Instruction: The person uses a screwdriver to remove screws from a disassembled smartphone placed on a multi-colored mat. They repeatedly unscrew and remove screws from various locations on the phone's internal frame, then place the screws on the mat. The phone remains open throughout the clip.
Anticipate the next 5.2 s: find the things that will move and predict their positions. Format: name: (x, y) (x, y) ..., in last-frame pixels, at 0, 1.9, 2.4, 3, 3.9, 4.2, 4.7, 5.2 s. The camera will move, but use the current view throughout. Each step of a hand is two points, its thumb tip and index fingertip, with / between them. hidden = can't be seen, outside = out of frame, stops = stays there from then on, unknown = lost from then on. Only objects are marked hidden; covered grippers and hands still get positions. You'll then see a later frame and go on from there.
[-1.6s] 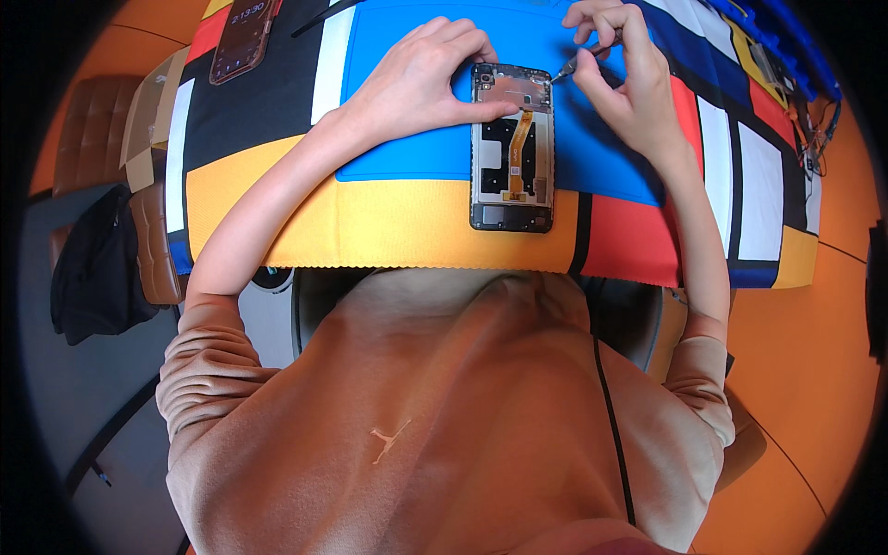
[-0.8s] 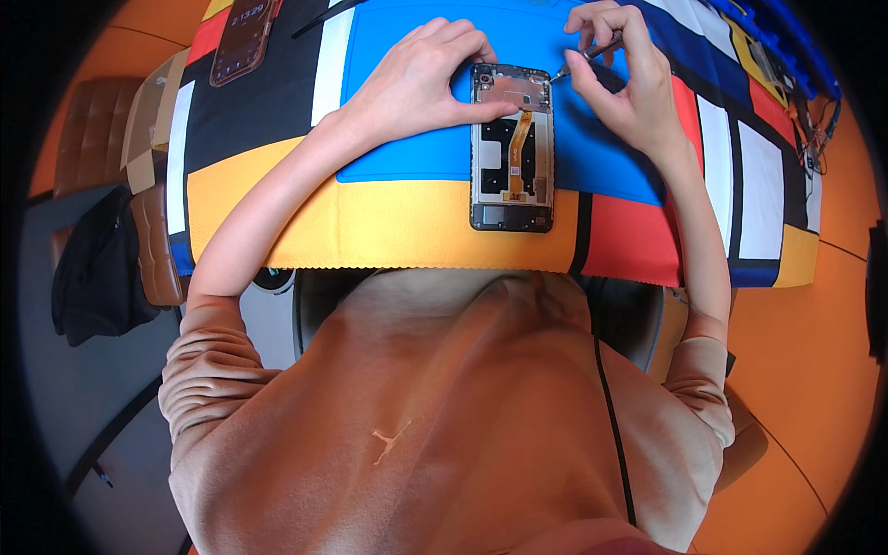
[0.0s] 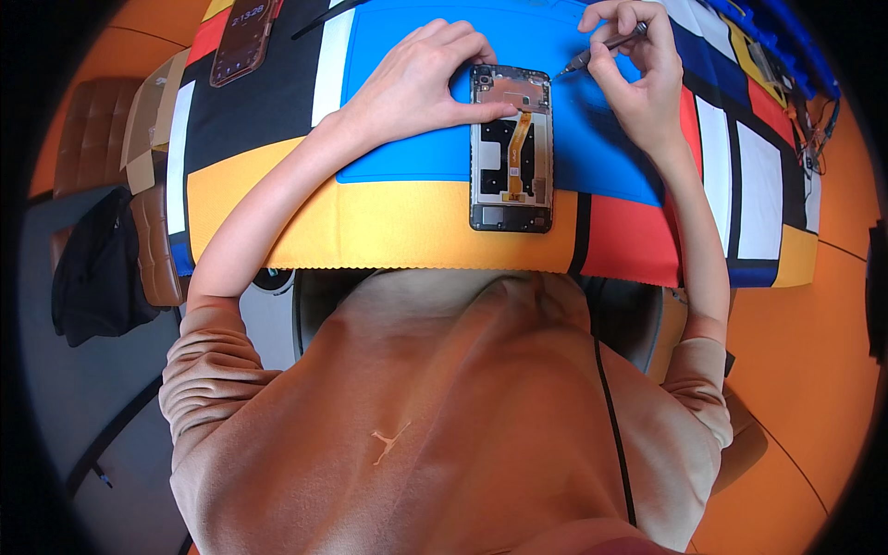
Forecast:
silver precision screwdriver: (597, 51) (570, 66) (642, 33) (621, 33) (584, 46) stops
left hand: (502, 114)/(481, 64) (492, 83)/(508, 67) (488, 76)/(504, 55) (497, 114)/(512, 68) stops
right hand: (588, 45)/(617, 38) (515, 66)/(511, 66) (611, 25)/(615, 19) (630, 11)/(626, 0) (574, 35)/(579, 19) (570, 35)/(578, 17) (573, 32)/(584, 13) (569, 47)/(583, 34)

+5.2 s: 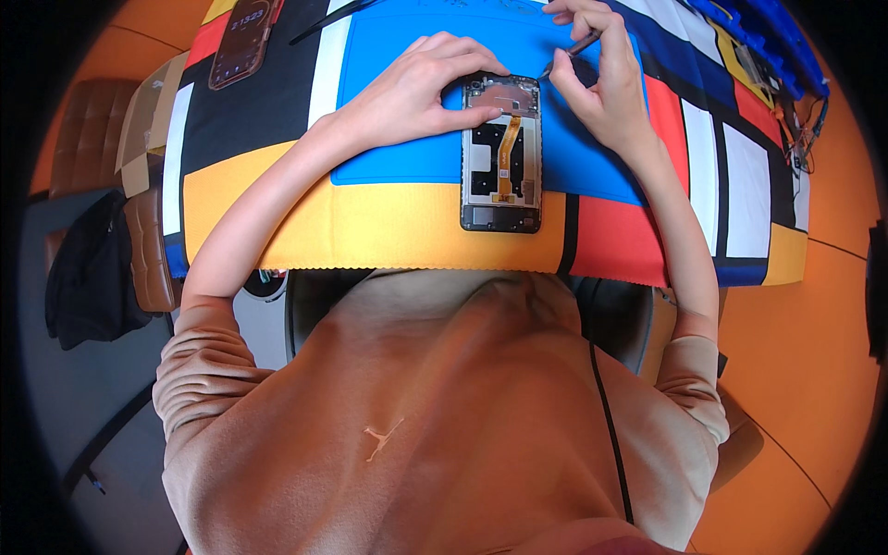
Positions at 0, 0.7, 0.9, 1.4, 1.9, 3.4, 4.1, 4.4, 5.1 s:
silver precision screwdriver: (572, 50) (573, 53) (573, 52) (573, 53) (574, 54) (577, 54) (554, 52) (582, 86) (559, 82)
right hand: (558, 53)/(571, 40) (553, 47)/(580, 44) (556, 49)/(578, 42) (557, 50)/(576, 44) (553, 52)/(574, 42) (571, 58)/(589, 45) (557, 46)/(585, 35) (553, 45)/(549, 37) (506, 76)/(511, 66)

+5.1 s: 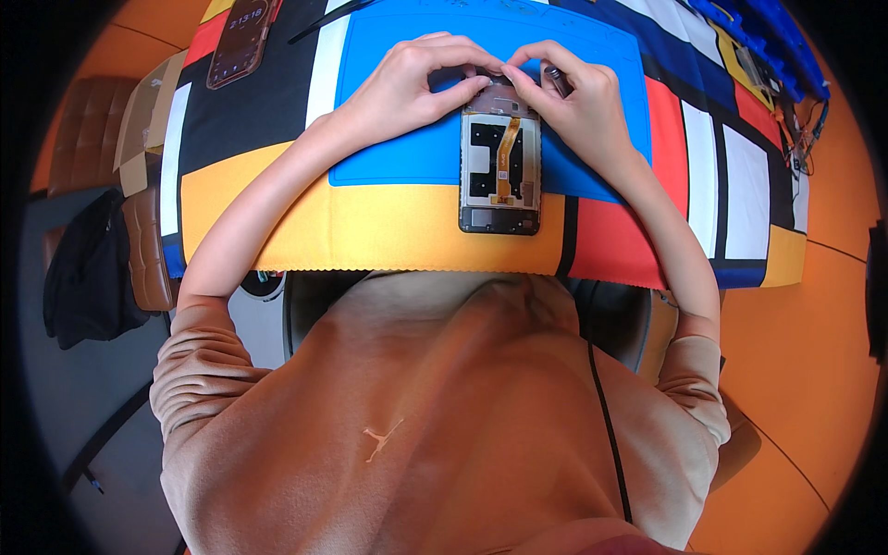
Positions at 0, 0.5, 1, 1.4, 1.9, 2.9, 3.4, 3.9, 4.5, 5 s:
opened smartphone with orange ribbon cable: (501, 154) (500, 154) (500, 154) (501, 154) (501, 153) (498, 133) stops
silver precision screwdriver: (559, 83) (567, 73) (614, 39) (617, 38) (615, 52) (573, 71) stops
left hand: (481, 88)/(495, 72) (480, 92)/(507, 64) (476, 86)/(501, 62) (478, 90)/(501, 64) (487, 124)/(510, 70) (466, 97)/(493, 51) stops
right hand: (506, 76)/(510, 67) (528, 65)/(529, 55) (587, 30)/(591, 30) (596, 27)/(598, 29) (642, 15)/(622, 10) (582, 44)/(562, 36) (553, 50)/(559, 37) (554, 61)/(572, 56) stops

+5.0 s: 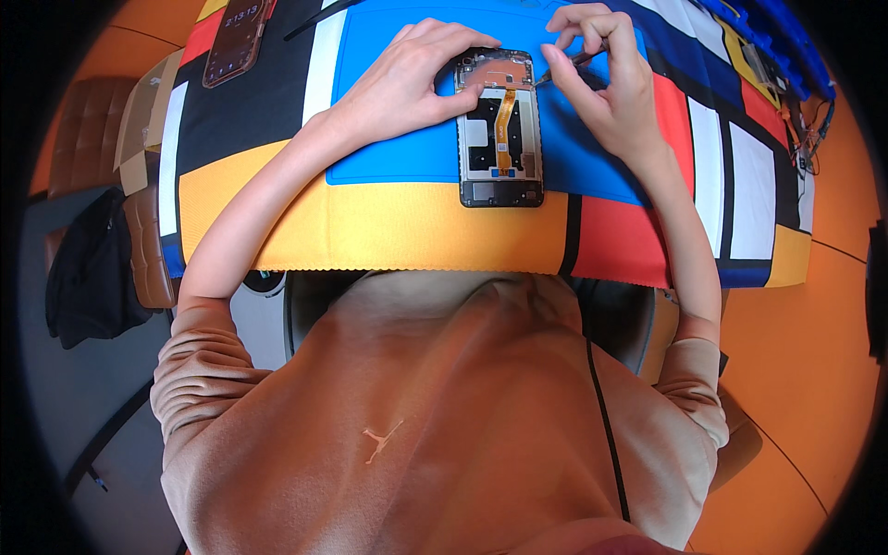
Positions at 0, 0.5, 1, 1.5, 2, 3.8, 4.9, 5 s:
silver precision screwdriver: (573, 62) (573, 62) (575, 62) (581, 55) (553, 52) (572, 64) stops
left hand: (470, 90)/(494, 47) (471, 91)/(494, 46) (471, 91)/(494, 46) (471, 89)/(495, 47) (488, 97)/(490, 75) unknown
right hand: (558, 56)/(581, 52) (555, 52)/(583, 45) (565, 61)/(585, 47) (572, 58)/(602, 43) (554, 54)/(588, 41) (550, 59)/(576, 54) (557, 62)/(582, 52) (558, 60)/(583, 49)

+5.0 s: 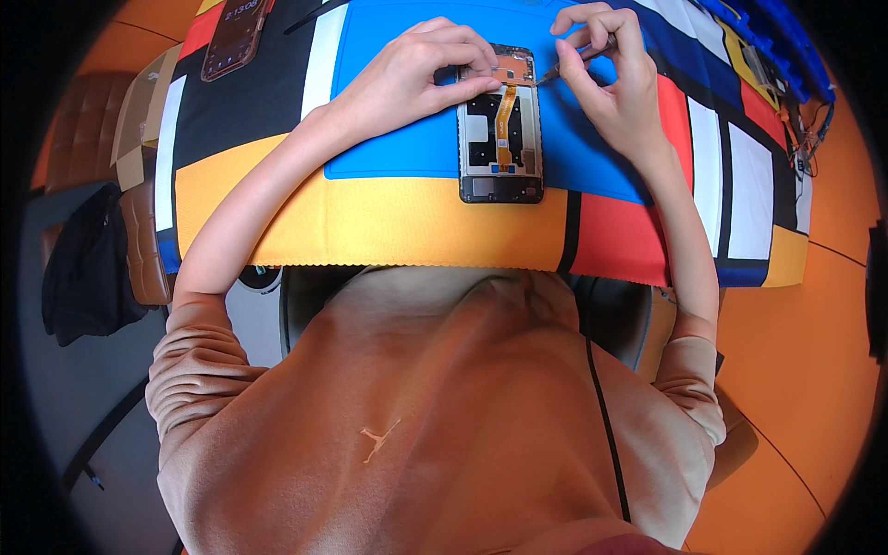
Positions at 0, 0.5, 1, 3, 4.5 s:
opened smartphone with orange ribbon cable: (499, 125) hidden hidden (500, 125) (469, 114)
silver precision screwdriver: (574, 61) (575, 61) (575, 61) (574, 43) (582, 41)
right hand: (560, 57)/(585, 47) (560, 56)/(588, 48) (567, 58)/(588, 45) (582, 36)/(604, 29) (603, 6)/(592, 6)

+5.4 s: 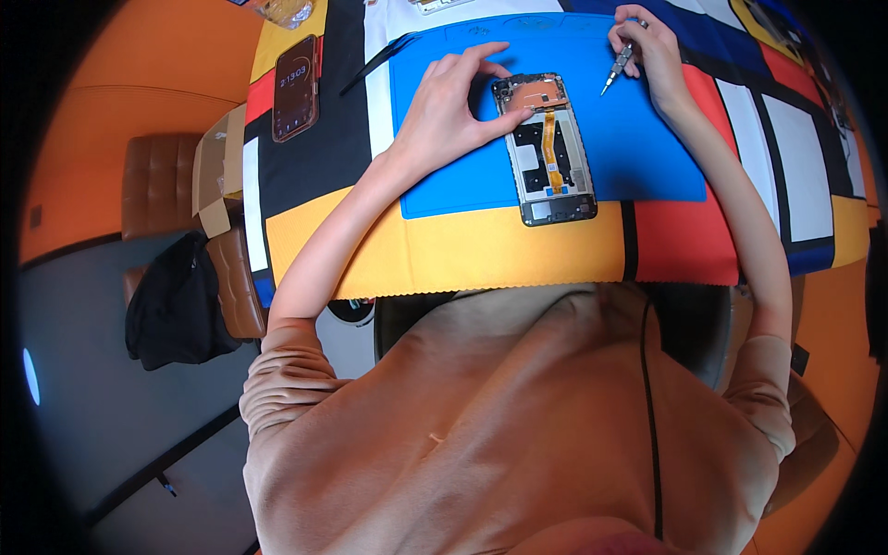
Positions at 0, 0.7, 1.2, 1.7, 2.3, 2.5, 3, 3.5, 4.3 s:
silver precision screwdriver: (623, 58) (623, 58) (616, 40) (535, 51) (531, 61) (528, 63) (522, 57) (524, 55) (532, 56)
right hand: (622, 30)/(616, 23) (628, 26)/(620, 22) (630, 20)/outside (539, 32)/(536, 8) (532, 46)/(527, 28) (519, 54)/(517, 38) (503, 63)/(508, 51) (506, 61)/(520, 46) (531, 61)/(536, 36)

